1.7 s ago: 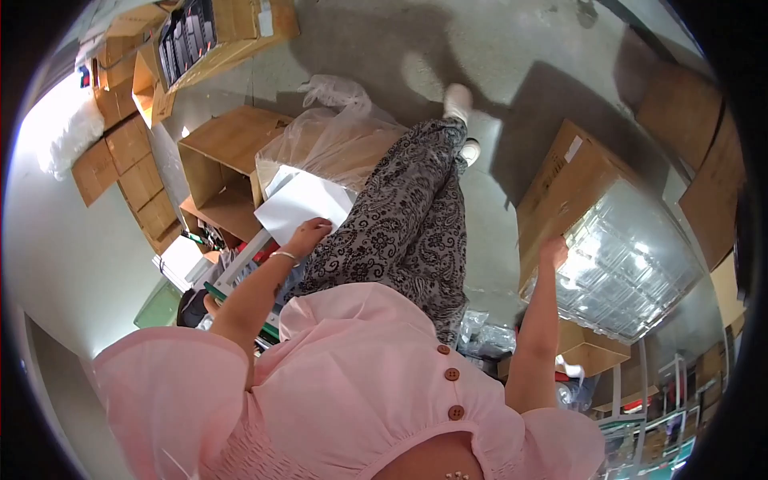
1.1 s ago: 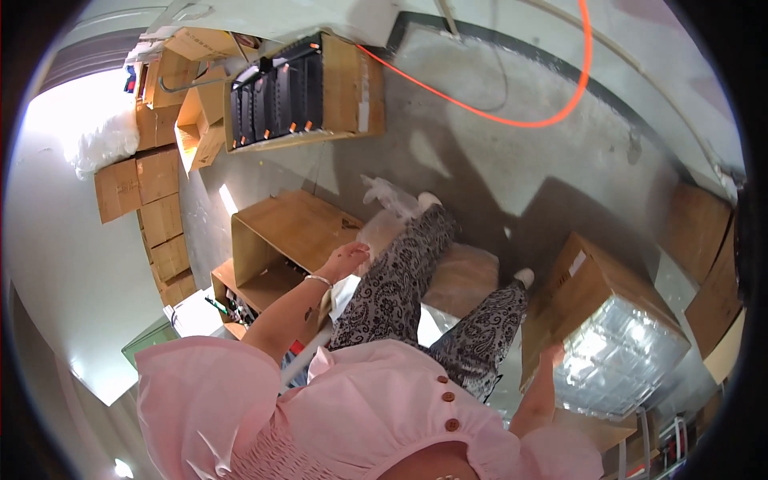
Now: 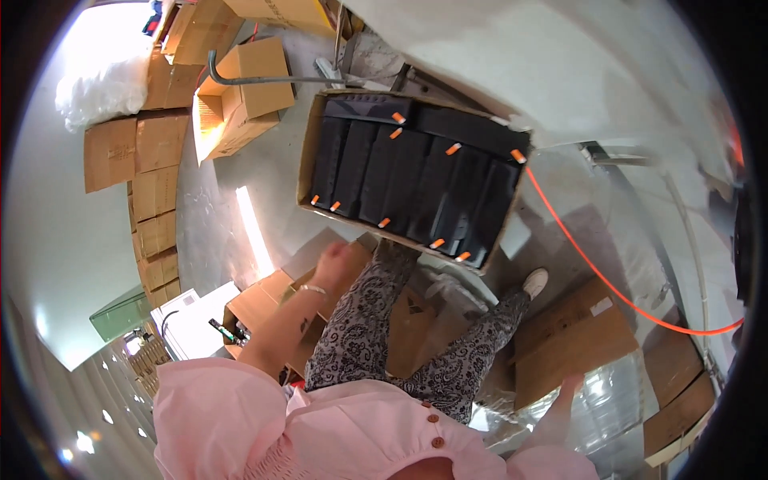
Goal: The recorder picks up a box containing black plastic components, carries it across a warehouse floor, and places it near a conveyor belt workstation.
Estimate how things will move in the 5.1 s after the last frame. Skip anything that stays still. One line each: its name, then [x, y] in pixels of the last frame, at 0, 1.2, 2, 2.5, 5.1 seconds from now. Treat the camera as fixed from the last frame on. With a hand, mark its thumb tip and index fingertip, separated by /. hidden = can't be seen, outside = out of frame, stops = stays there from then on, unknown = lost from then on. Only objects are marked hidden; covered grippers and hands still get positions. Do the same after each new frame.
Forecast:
empty open cardboard box: [240, 98] [240, 98] [240, 98] [240, 98] [69, 146]
left hand: [348, 249]/[348, 245] [332, 112]/[351, 123] [283, 96]/[297, 101] [247, 116]/[253, 120] [65, 167]/[61, 173]
right hand: [569, 369]/[573, 375] [517, 269]/[510, 266] [506, 267]/[521, 275] [227, 71]/[251, 54] [183, 95]/[191, 90]

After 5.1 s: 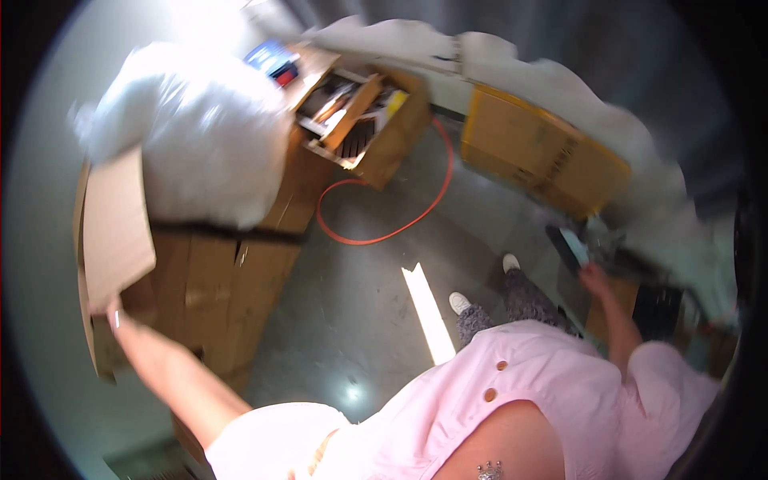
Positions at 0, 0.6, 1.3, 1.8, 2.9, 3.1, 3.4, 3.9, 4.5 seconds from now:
cardboard box of black plastic components: [636, 314] [636, 314] [637, 304] [616, 300] [535, 325] [506, 330] [488, 339] [483, 330] [478, 318]
empty open cardboard box: [118, 258] [129, 167] hidden hidden hidden hidden hidden hidden hidden
left hand: [103, 302]/[90, 309] [239, 252]/[240, 257] [625, 295]/[630, 296] [619, 292]/[618, 292] [474, 323]/[476, 323] [431, 331]/[435, 329] [416, 339]/[420, 339] [492, 290]/[490, 285] [460, 273]/[456, 271]
right hand: [582, 276]/[581, 271] [564, 319]/[564, 317] [621, 327]/[628, 323] [610, 320]/[610, 318] [476, 353]/[478, 352] [438, 359]/[443, 357] [412, 374]/[417, 369] [514, 372]/[511, 365] [512, 337]/[507, 331]

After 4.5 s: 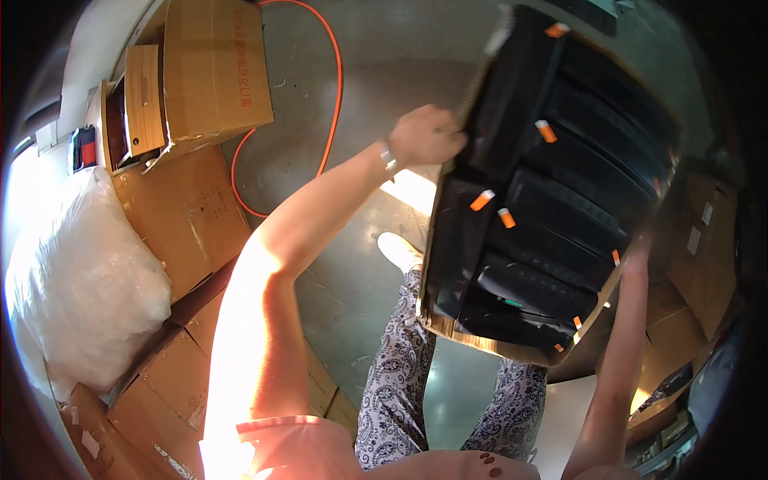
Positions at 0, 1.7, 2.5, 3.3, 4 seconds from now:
cardboard box of black plastic components: [546, 192] [322, 100] [284, 40] stops
left hand: [454, 139]/[444, 141] [263, 190]/[253, 186] [433, 211]/[415, 216] unknown
right hand: [627, 195]/[608, 186] [422, 134]/[384, 131] [689, 319]/[683, 319] unknown

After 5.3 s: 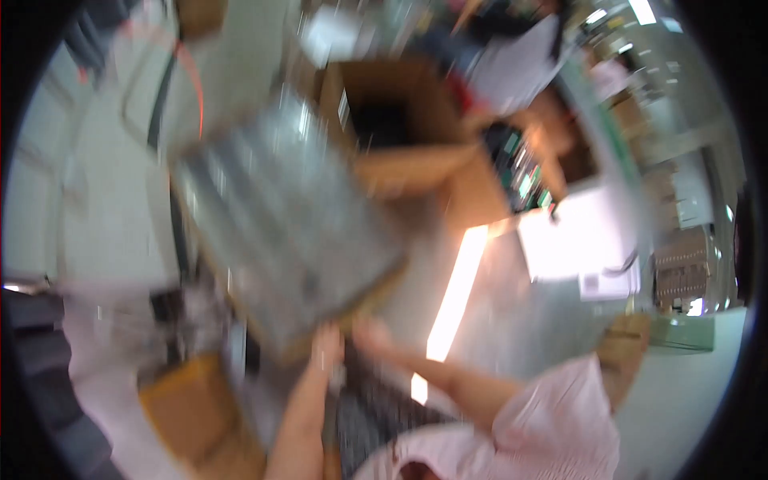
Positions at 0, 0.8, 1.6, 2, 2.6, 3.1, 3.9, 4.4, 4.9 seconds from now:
cardboard box of clear plastic trays: [288, 228] [320, 329] [342, 353] [334, 369] [317, 346] [276, 331] [338, 381] [443, 398] [490, 391]
left hand: [343, 338]/[335, 322] [403, 413]/[398, 409] [461, 419]/[438, 415] [481, 409]/[453, 413] unknown
right hand: [359, 332]/[359, 326] [423, 393]/[422, 388] [453, 386]/[445, 382] [454, 388]/[449, 386] [454, 366]/[452, 365] [443, 370]/[441, 366] [418, 403]/[410, 404] [500, 401]/[494, 405] [537, 379]/[531, 384]

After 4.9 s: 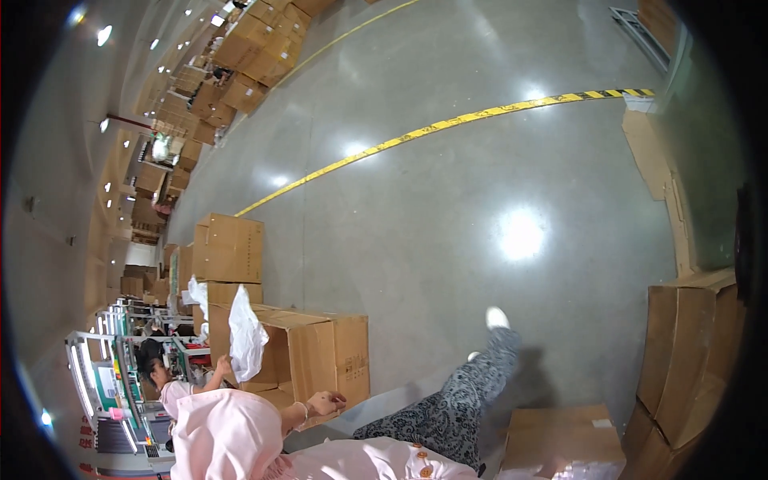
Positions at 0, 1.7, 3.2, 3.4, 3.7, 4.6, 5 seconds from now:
cardboard box of clear plastic trays: [562, 446] [327, 114] [227, 138] [224, 141] [215, 149] [195, 160] [190, 163]
left hand: [344, 403]/[344, 401] [224, 274]/[227, 278] [171, 212]/[171, 213] [174, 208]/[174, 209] [184, 220]/[185, 222] [174, 214]/[175, 215] [172, 218]/[172, 219]
right hand: [556, 446]/[559, 450] [324, 109]/[330, 108] [226, 138]/[228, 136] [223, 143]/[224, 141] [214, 147]/[215, 146] [194, 162]/[195, 161] [189, 163]/[191, 162]

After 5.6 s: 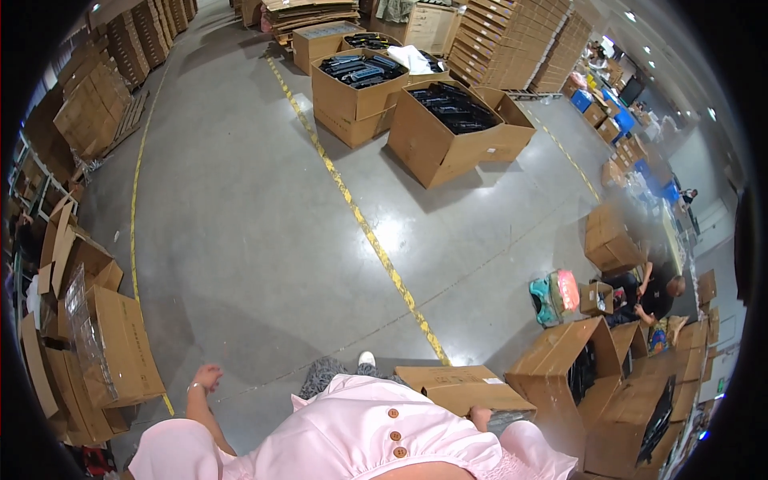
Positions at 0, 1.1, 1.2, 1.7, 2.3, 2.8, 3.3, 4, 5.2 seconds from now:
cardboard box of clear plastic trays: [466, 396] [374, 175] [355, 155] [302, 113] [268, 77] [268, 63] [279, 54] [276, 81] [283, 69]
left hand: [220, 374]/[218, 371] [179, 133]/[178, 136] [161, 158]/[160, 163] [166, 96]/[165, 98] [160, 99]/[160, 99] [220, 29]/[221, 30] [245, 36]/[246, 39] [294, 52]/[295, 55] [289, 51]/[288, 50]
right hand: [472, 403]/[473, 407] [375, 177]/[382, 182] [357, 155]/[364, 160] [291, 118]/[296, 122] [263, 77]/[265, 80] [275, 58]/[276, 61] [279, 51]/[280, 52] [235, 88]/[234, 93] [247, 100]/[244, 101]

